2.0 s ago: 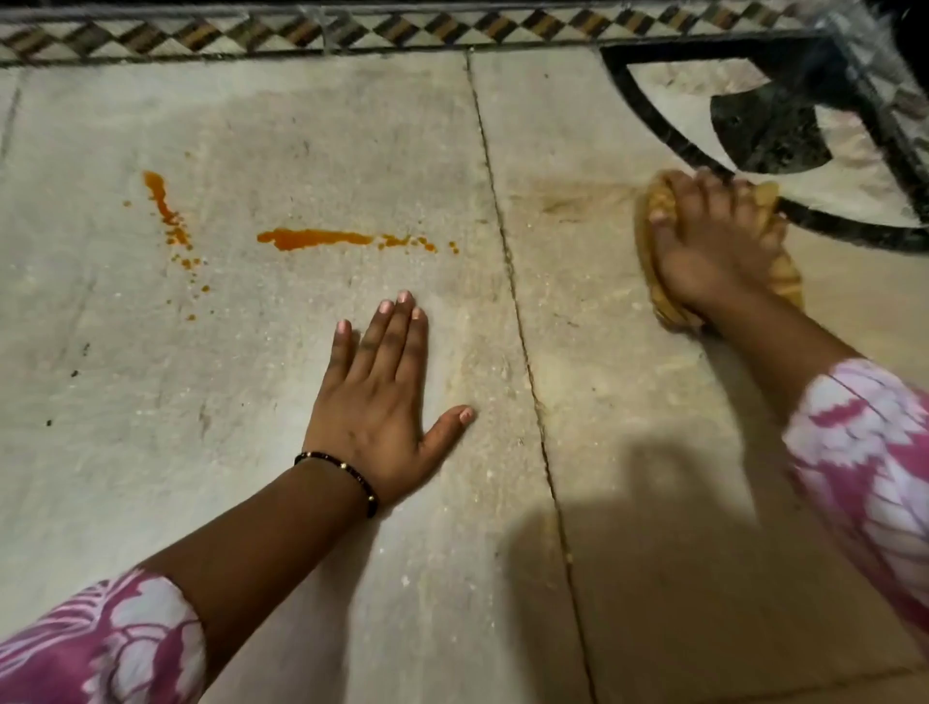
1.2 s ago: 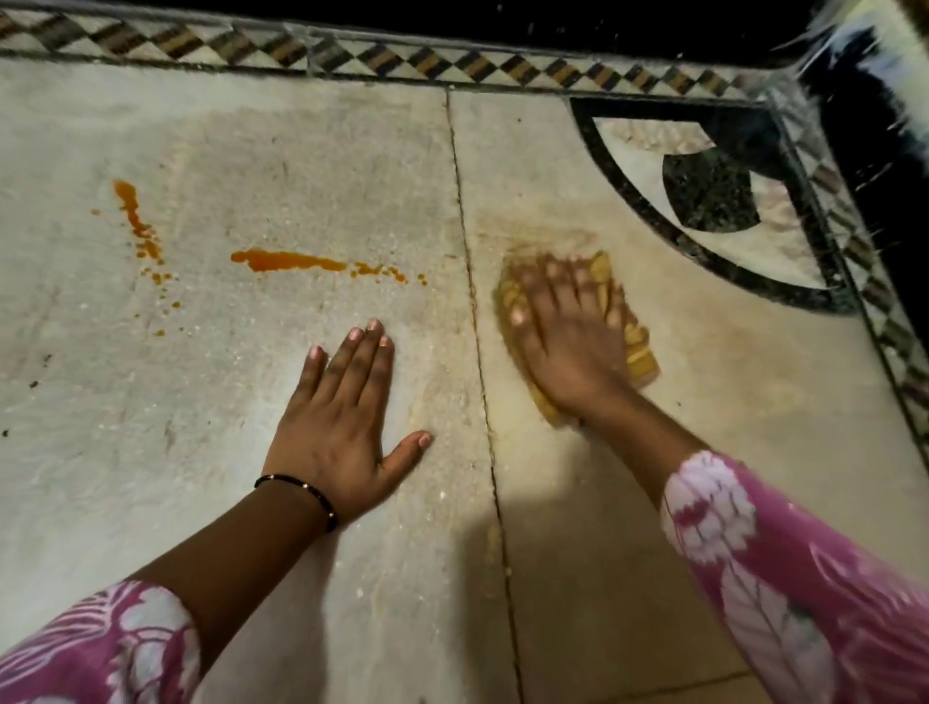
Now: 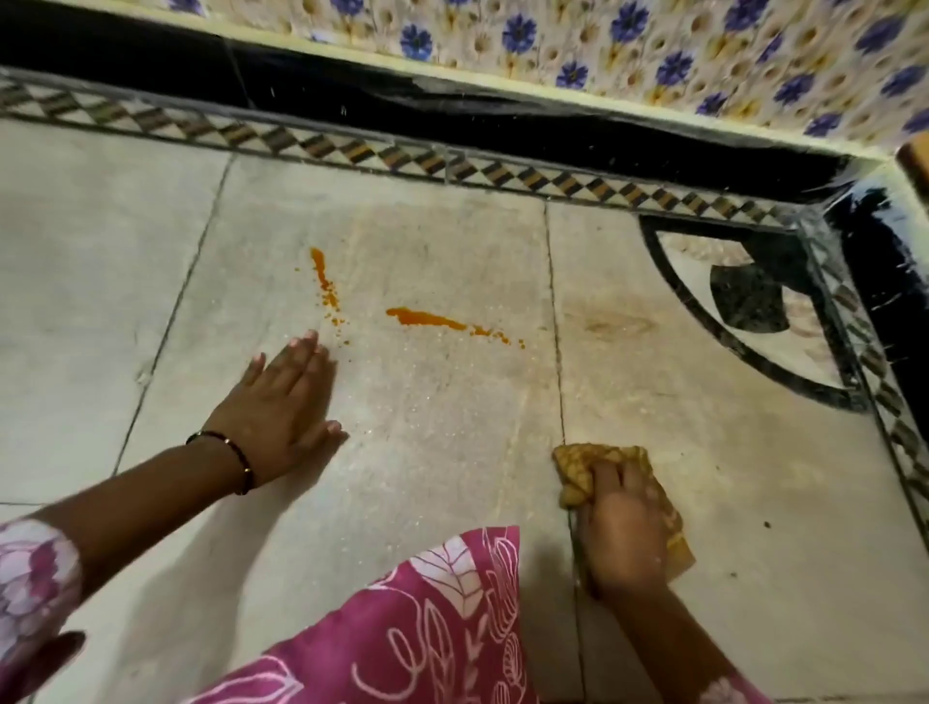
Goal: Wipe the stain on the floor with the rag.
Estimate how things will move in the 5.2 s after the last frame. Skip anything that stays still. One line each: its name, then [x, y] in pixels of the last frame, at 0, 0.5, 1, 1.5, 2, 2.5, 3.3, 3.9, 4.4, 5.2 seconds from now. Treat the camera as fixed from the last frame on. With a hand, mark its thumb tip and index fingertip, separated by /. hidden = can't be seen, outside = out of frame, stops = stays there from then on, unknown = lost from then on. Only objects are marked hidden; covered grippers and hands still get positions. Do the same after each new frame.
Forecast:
yellow-brown patterned rag: [624, 511] [492, 410] [501, 404] [498, 419] [489, 420] [498, 326] [436, 398] [436, 387] [465, 442] [393, 324]
left hand: [348, 425]/[322, 346] [289, 409]/[256, 346] [288, 414]/[261, 353] [289, 413]/[259, 353] [294, 408]/[260, 345] [336, 382]/[288, 317] [332, 377]/[288, 316] [325, 373]/[291, 318] [323, 371]/[291, 319] [268, 389]/[244, 335]
right hand: [584, 513]/[598, 472] [549, 411]/[539, 381] [464, 366]/[527, 349] [532, 374]/[518, 373] [415, 385]/[468, 347] [442, 307]/[460, 268] [377, 440]/[384, 375] [380, 431]/[376, 370] [406, 488]/[407, 420] [352, 347]/[367, 295]

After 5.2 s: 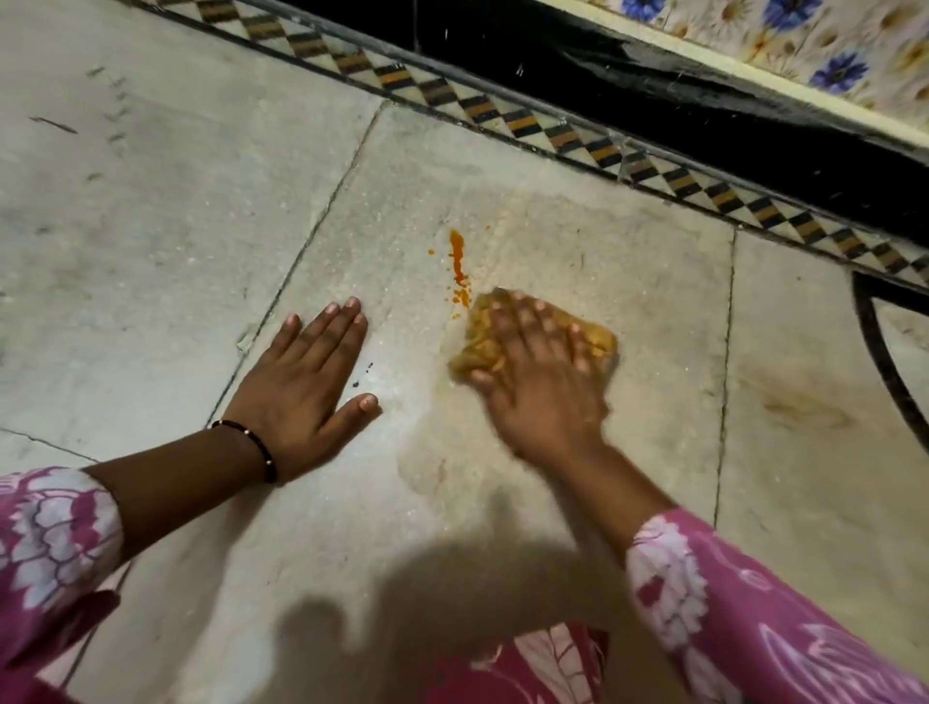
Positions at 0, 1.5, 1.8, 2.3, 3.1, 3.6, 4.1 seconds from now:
yellow-brown patterned rag: [534, 348] [587, 482] [453, 331] [432, 299] [598, 263] [550, 265] [493, 308]
left hand: [377, 393]/[360, 319] [383, 399]/[360, 315] [381, 401]/[360, 317] [389, 404]/[356, 311] [387, 404]/[355, 312] [385, 406]/[355, 311] [365, 390]/[335, 300]
right hand: [482, 365]/[509, 303] [519, 526]/[531, 436] [404, 375]/[401, 303] [372, 316]/[384, 258] [543, 241]/[594, 209] [489, 260]/[538, 213] [432, 312]/[463, 250]

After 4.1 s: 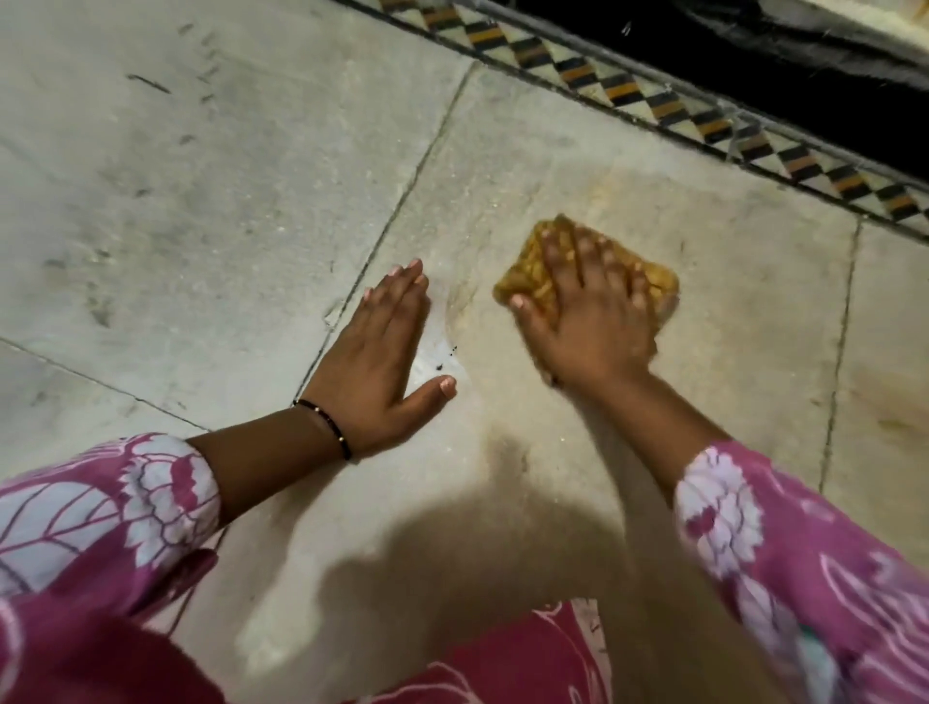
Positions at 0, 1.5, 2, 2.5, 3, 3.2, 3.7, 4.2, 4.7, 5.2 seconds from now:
yellow-brown patterned rag: [585, 295] [719, 386] [758, 279] [672, 210] [661, 350] [779, 423] [844, 426] [777, 353] [793, 451] [928, 580]
left hand: [453, 375]/[425, 279] [541, 367]/[524, 276] [559, 365]/[537, 280] [558, 365]/[538, 280] [559, 362]/[541, 277] [556, 370]/[540, 280] [651, 438]/[678, 337] [668, 419]/[679, 326] [668, 419]/[675, 330] [715, 447]/[724, 355]
right hand: [520, 296]/[556, 230] [652, 364]/[716, 320] [693, 259]/[752, 214] [606, 199]/[662, 147] [590, 342]/[634, 276] [712, 391]/[781, 344] [783, 384]/[846, 355] [720, 332]/[770, 283] [726, 401]/[801, 374] [850, 520]/outside

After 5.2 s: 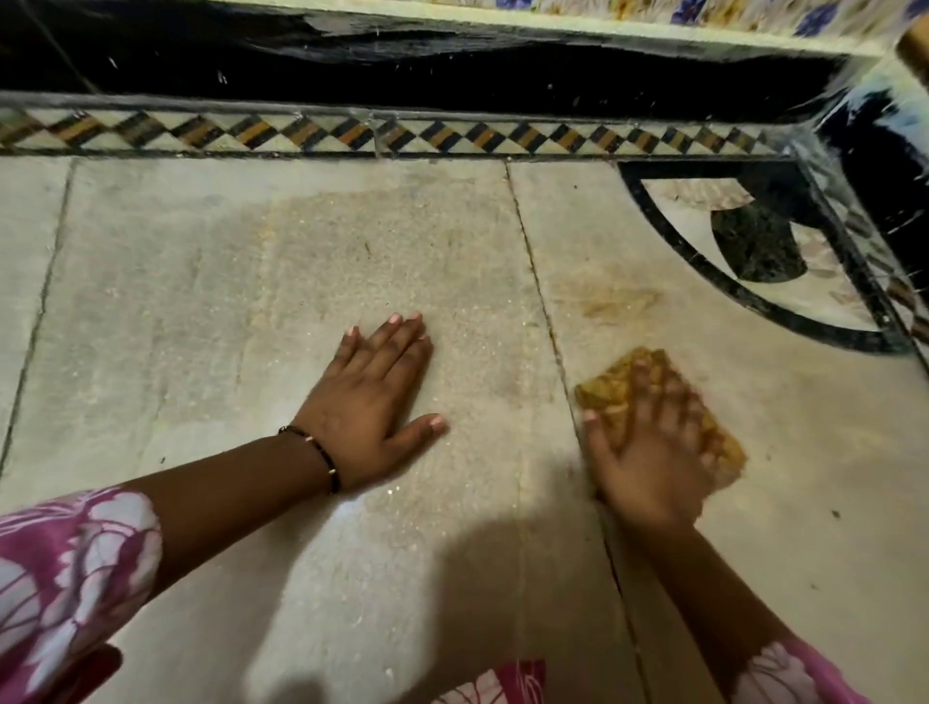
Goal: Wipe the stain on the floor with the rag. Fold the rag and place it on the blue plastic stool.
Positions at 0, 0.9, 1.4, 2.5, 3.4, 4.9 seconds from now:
yellow-brown patterned rag: [658, 421] [697, 308] [653, 423] [417, 436] hidden hidden
left hand: [447, 414]/[430, 327] [452, 407]/[443, 332] [434, 433]/[440, 350] [293, 326]/[255, 266] unknown
right hand: [591, 406]/[645, 360] [650, 295]/[682, 258] [597, 417]/[627, 356] [375, 500]/[351, 421] unknown

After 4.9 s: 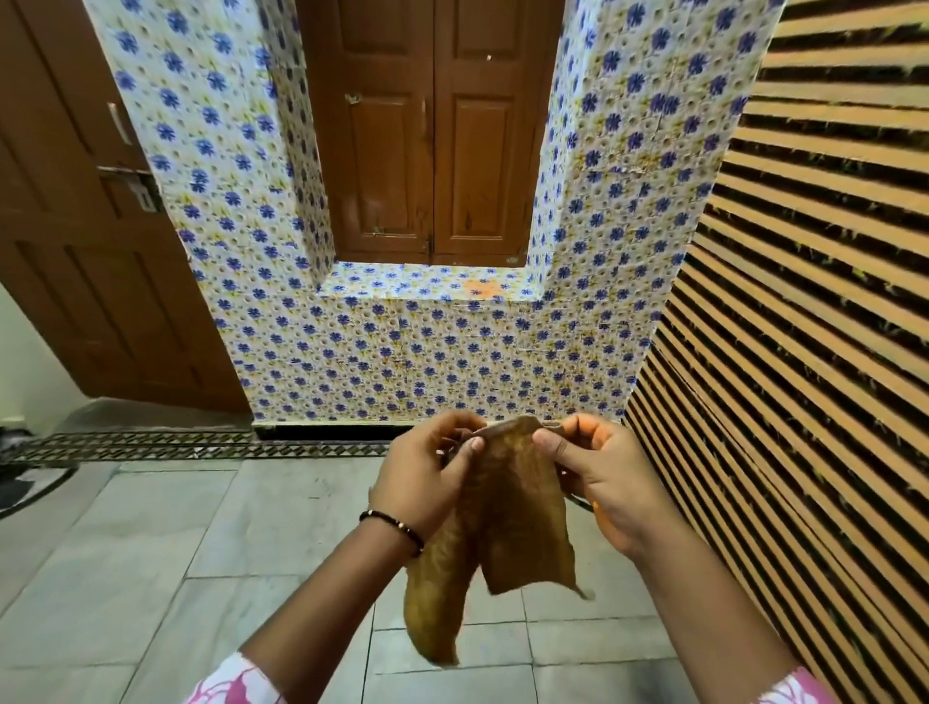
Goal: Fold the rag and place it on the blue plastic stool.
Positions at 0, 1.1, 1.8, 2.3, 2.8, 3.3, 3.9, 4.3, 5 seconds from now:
yellow-brown patterned rag: [496, 523] [568, 476] [554, 458] [546, 487] [536, 448] [524, 513] [525, 489] [544, 482] [593, 477]
left hand: [479, 438]/[491, 429] [452, 446]/[457, 424] [420, 363]/[413, 357] [553, 390]/[566, 368] [518, 351]/[543, 332] [451, 339]/[501, 390] [523, 411]/[513, 339] [516, 454]/[518, 381] [576, 377]/[559, 400]
right hand: [532, 434]/[539, 439] [644, 276]/[643, 291] [716, 338]/[699, 345] [568, 368]/[555, 366] [568, 419]/[571, 386] [553, 408]/[531, 407] [575, 416]/[546, 421] [581, 459]/[582, 407] [630, 430]/[569, 426]

